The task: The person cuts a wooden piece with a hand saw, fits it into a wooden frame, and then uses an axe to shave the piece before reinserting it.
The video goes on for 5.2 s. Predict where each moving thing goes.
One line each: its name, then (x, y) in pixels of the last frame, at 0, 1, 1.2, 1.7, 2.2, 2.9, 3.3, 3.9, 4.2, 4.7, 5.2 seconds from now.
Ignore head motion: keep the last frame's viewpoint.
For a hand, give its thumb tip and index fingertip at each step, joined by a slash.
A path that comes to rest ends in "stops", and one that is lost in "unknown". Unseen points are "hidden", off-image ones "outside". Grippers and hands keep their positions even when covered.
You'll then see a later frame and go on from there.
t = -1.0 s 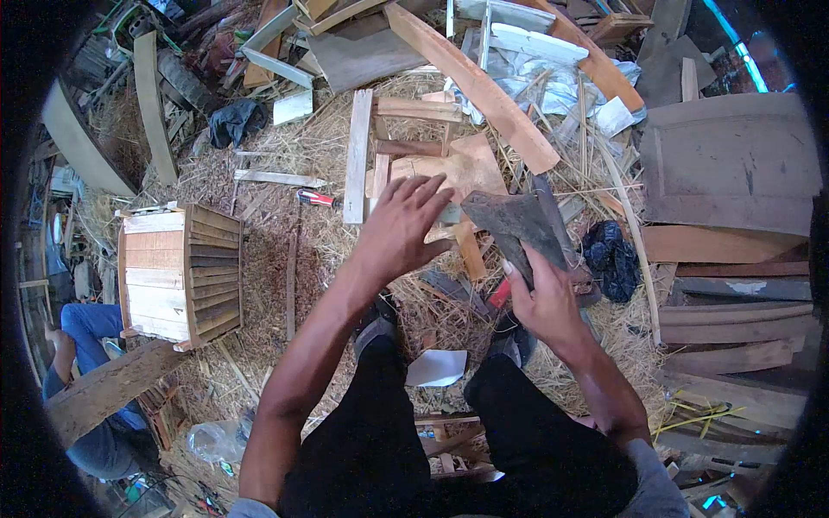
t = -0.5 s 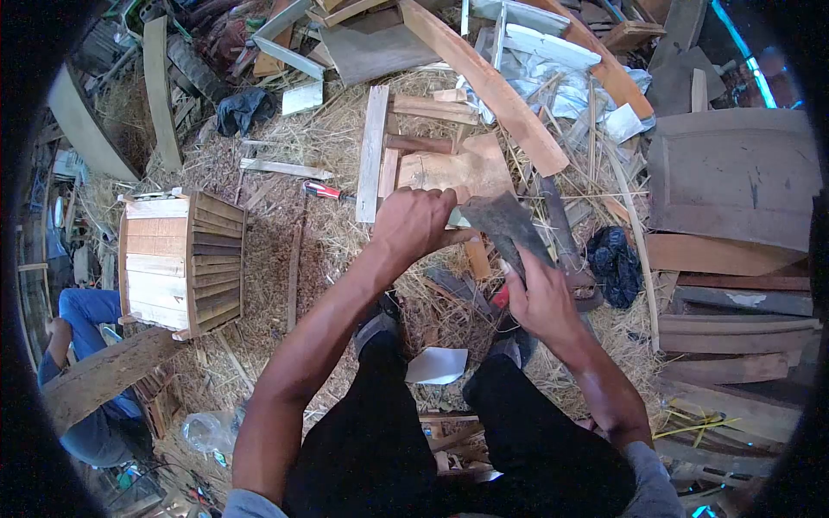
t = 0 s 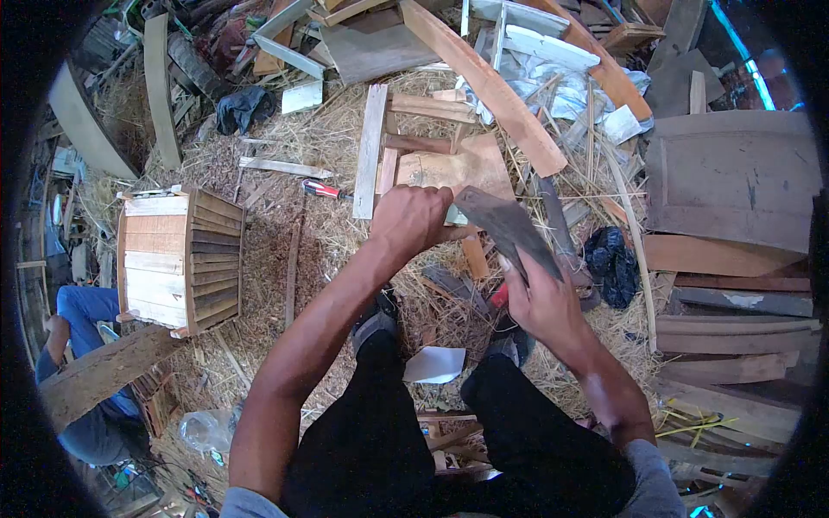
axe: (514, 237) (542, 216) (531, 210) (510, 203) (507, 205) (505, 218) (509, 221) (505, 209) (505, 204) (517, 216) (505, 201)
small open wooden frame: (413, 166) (392, 177) (383, 211) stops
left hand: (469, 233)/(438, 205) (464, 222)/(433, 196) (472, 220)/(444, 192) (471, 221)/(456, 199) (470, 222)/(456, 203) (468, 222)/(456, 206) (468, 223)/(455, 206) (471, 221)/(454, 210) (472, 220)/(454, 207) (466, 223)/(451, 208) (469, 227)/(452, 216)
right hand: (510, 267)/(510, 217) (527, 257)/(542, 220) (523, 250)/(538, 212) (515, 239)/(520, 192) (515, 244)/(517, 199) (517, 252)/(514, 229) (519, 253)/(509, 223) (519, 246)/(509, 218) (518, 244)/(511, 212) (519, 251)/(505, 211) (524, 244)/(515, 205)

